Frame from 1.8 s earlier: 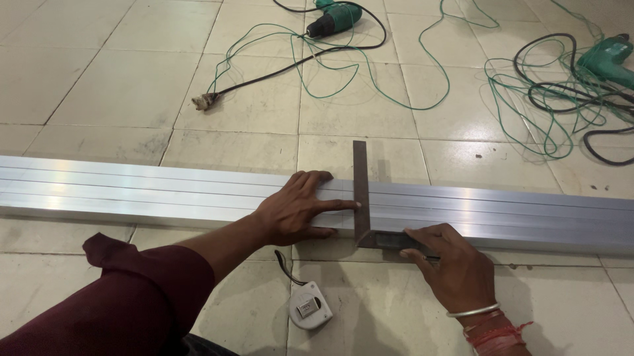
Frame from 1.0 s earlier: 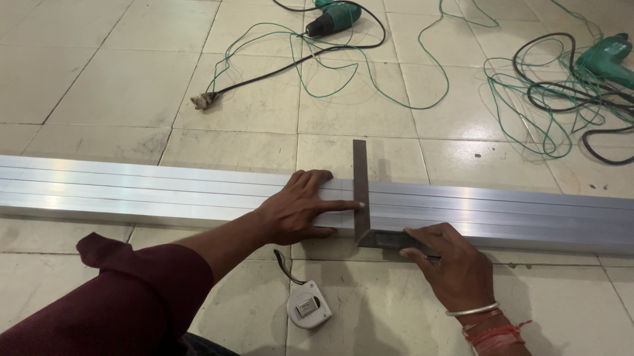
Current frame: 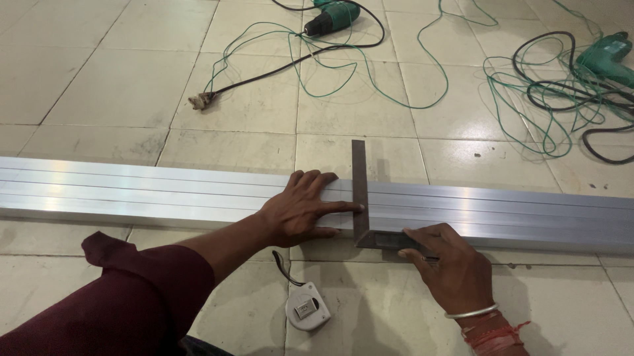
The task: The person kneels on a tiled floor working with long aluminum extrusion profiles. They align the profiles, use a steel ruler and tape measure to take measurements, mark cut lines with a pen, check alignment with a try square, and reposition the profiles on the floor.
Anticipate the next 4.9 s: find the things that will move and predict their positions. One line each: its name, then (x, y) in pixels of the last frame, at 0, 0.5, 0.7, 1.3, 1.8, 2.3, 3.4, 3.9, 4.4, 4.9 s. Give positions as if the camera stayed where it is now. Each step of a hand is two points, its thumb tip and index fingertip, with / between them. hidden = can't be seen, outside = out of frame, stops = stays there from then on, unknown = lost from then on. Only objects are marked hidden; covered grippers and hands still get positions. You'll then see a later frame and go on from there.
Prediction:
slim dark pen: (432, 259) (433, 258) (432, 259) (432, 259) (432, 258) (432, 257) (434, 259) (434, 260) (452, 211) (394, 182)
right hand: (401, 255)/(407, 232) (402, 254)/(406, 233) (401, 255)/(406, 232) (401, 255)/(405, 232) (402, 254)/(405, 232) (402, 255)/(406, 231) (403, 255)/(405, 230) (402, 256)/(406, 231) (444, 207)/(427, 206) (382, 177)/(384, 171)

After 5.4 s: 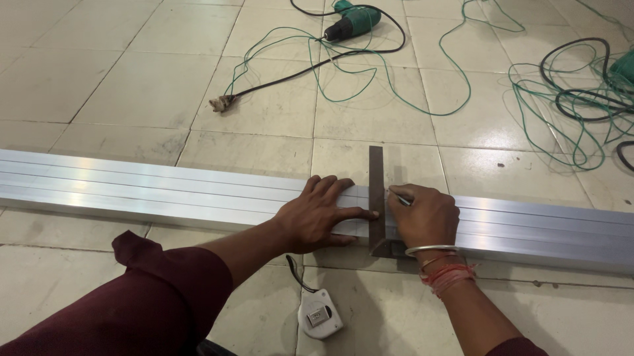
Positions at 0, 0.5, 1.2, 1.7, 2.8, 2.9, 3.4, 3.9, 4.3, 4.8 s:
dark metal try square: (377, 226) (378, 227) (378, 226) (409, 216) outside stops
white and blue tape measure: (319, 314) (319, 314) (319, 314) (319, 314) (319, 314) (319, 314) (319, 314) (319, 314) (319, 314) (355, 297)
slim dark pen: (401, 199) (401, 228) (461, 250) (449, 249) hidden hidden hidden hidden (403, 284) (437, 264)
left hand: (356, 243)/(375, 217) (357, 243)/(375, 217) (358, 242)/(376, 216) (352, 239)/(376, 196) outside outside/(486, 346) outside/(487, 355) outside outside (322, 315)/(336, 282)
right hand: (390, 192)/(394, 186) (388, 230)/(393, 224) (442, 246)/(438, 240) (429, 255)/(435, 236) (423, 305)/(421, 292) (412, 307)/(412, 295) (398, 299)/(410, 288) (395, 298)/(405, 282) (397, 290)/(403, 275) (420, 259)/(423, 264)

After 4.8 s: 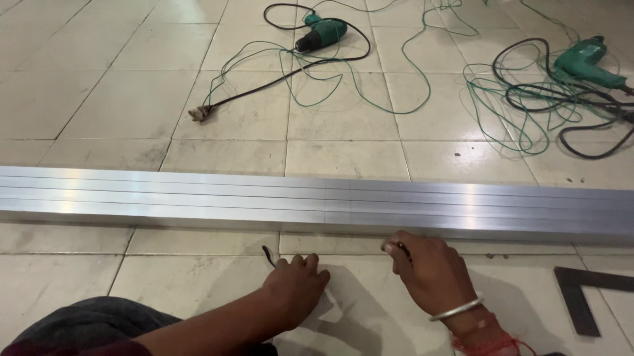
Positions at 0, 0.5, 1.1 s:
white and blue tape measure: (325, 277) (354, 259) (353, 245)
slim dark pen: (402, 248) (384, 250) (424, 269)
left hand: (303, 308)/(316, 276) (369, 255)/(346, 257) (362, 233)/(352, 234)
right hand: (386, 245)/(391, 250) (373, 248)/(366, 244) (395, 283)/(423, 277)

